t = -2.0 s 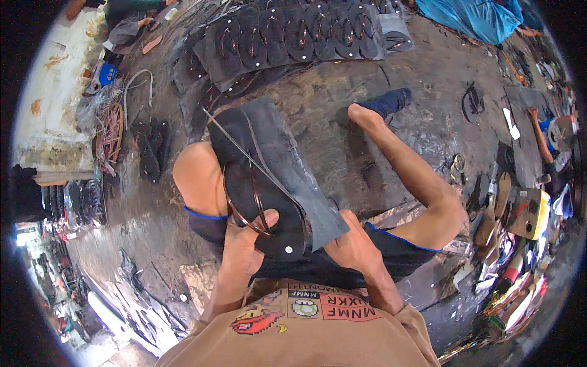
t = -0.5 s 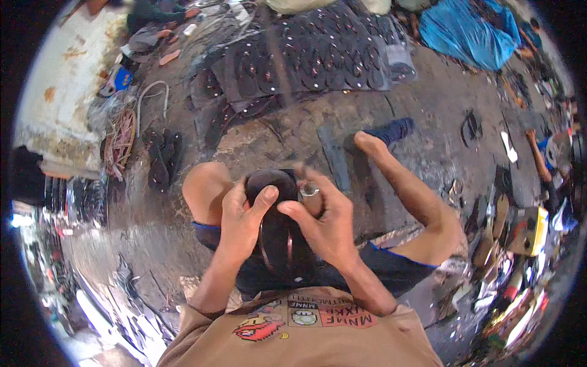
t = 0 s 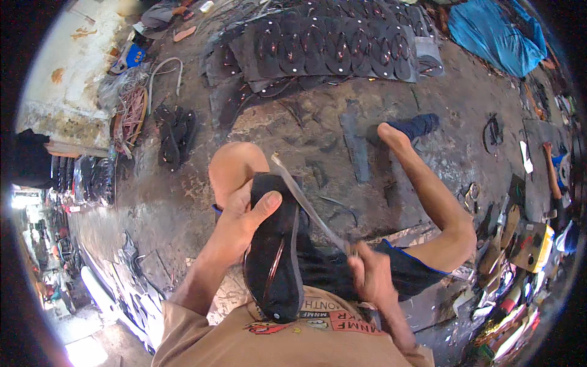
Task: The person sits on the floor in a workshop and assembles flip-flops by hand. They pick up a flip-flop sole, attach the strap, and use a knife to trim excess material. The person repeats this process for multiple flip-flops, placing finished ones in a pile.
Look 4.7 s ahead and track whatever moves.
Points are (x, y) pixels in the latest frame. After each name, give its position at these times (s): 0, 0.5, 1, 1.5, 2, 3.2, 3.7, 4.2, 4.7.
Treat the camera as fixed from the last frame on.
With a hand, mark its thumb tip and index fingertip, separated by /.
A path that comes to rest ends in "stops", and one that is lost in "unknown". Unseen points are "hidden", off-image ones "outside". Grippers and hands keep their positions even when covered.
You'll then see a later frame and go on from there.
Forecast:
black flip-flop with shiny brown strap: (273, 246) (231, 143) (270, 149) (277, 153) (264, 174) (163, 134) (169, 133) hidden hidden
long knife with wooden handle: (328, 229) (376, 180) (359, 219) (355, 252) (330, 216) (365, 115) (329, 164) stops
dark gray rubber offcut strip: (355, 147) (355, 147) (355, 147) (355, 147) (355, 147) (355, 147) (349, 139) (522, 164) (409, 300)
left hand: (277, 191)/(284, 188) (204, 143)/(207, 127) (296, 158)/(307, 148) (307, 167)/(312, 156) (298, 209)/(296, 184) (166, 159)/(172, 150) (214, 232)/(215, 230) (169, 159)/(169, 147) (195, 98)/(191, 88)
right hand: (347, 261)/(352, 254) (401, 155)/(387, 166) (365, 259)/(364, 252) (371, 263)/(370, 258) (362, 252)/(369, 245) (361, 154)/(370, 150) (356, 161)/(371, 159) (518, 193)/(531, 174) (429, 305)/(430, 299)

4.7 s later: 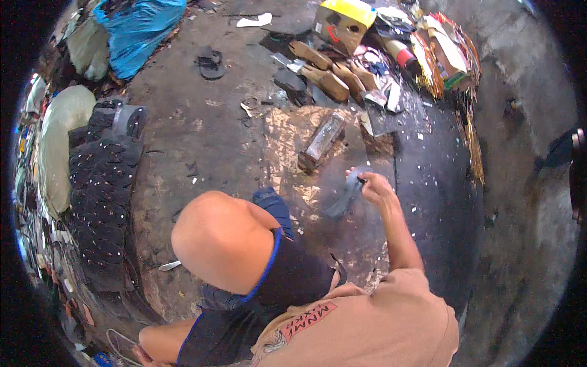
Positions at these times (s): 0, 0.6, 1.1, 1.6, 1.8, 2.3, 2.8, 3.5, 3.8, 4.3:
dark gray rubber offcut strip: (347, 193) (354, 115) (329, 117) (335, 118) (356, 114) (348, 120) (333, 119) (348, 114) (348, 123) (324, 123)
left hand: (123, 343)/(119, 341) (99, 281)/(99, 275) (104, 284)/(107, 276) (111, 281)/(109, 275) (110, 282)/(109, 277) (115, 279)/(113, 274) (117, 279)/(115, 273) (123, 288)/(120, 282) (126, 283)/(122, 278) (128, 282)/(124, 275)
right hand: (359, 169)/(354, 165) (356, 130)/(355, 113) (347, 131)/(338, 119) (355, 130)/(350, 115) (356, 129)/(354, 111) (348, 131)/(343, 114) (344, 136)/(337, 120) (346, 122)/(348, 114) (350, 128)/(349, 122) (341, 138)/(334, 128)

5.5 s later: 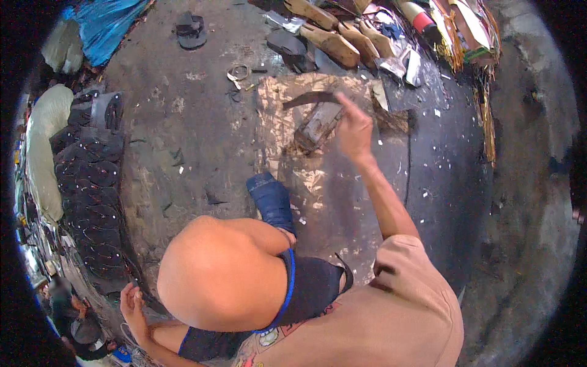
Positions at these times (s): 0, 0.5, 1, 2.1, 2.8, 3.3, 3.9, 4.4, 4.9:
dark gray rubber offcut strip: (321, 97) (319, 97) (326, 98) (311, 116) (307, 125) (299, 129) (324, 105) (304, 112) (317, 93)
left hand: (136, 290)/(131, 280) (140, 299)/(134, 290) (140, 302)/(134, 293) (142, 298)/(136, 289) (142, 291)/(136, 282) (145, 299)/(138, 290) (142, 290)/(136, 282) (143, 293)/(136, 284) (144, 300)/(138, 291)
right hand: (335, 120)/(328, 96) (339, 115)/(324, 97) (341, 122)/(336, 100) (334, 142)/(327, 122) (322, 158)/(315, 137) (326, 156)/(316, 135) (340, 121)/(330, 102) (336, 120)/(321, 102) (343, 114)/(330, 93)

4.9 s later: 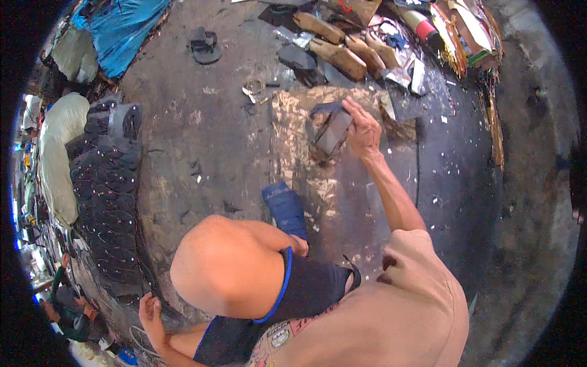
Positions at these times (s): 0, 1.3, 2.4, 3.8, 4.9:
dark gray rubber offcut strip: (330, 108) (335, 121) (332, 106) (353, 86) (304, 129)
right hand: (355, 128)/(342, 108) (354, 134)/(346, 116) (352, 132)/(339, 114) (362, 100)/(363, 91) (335, 159)/(325, 141)

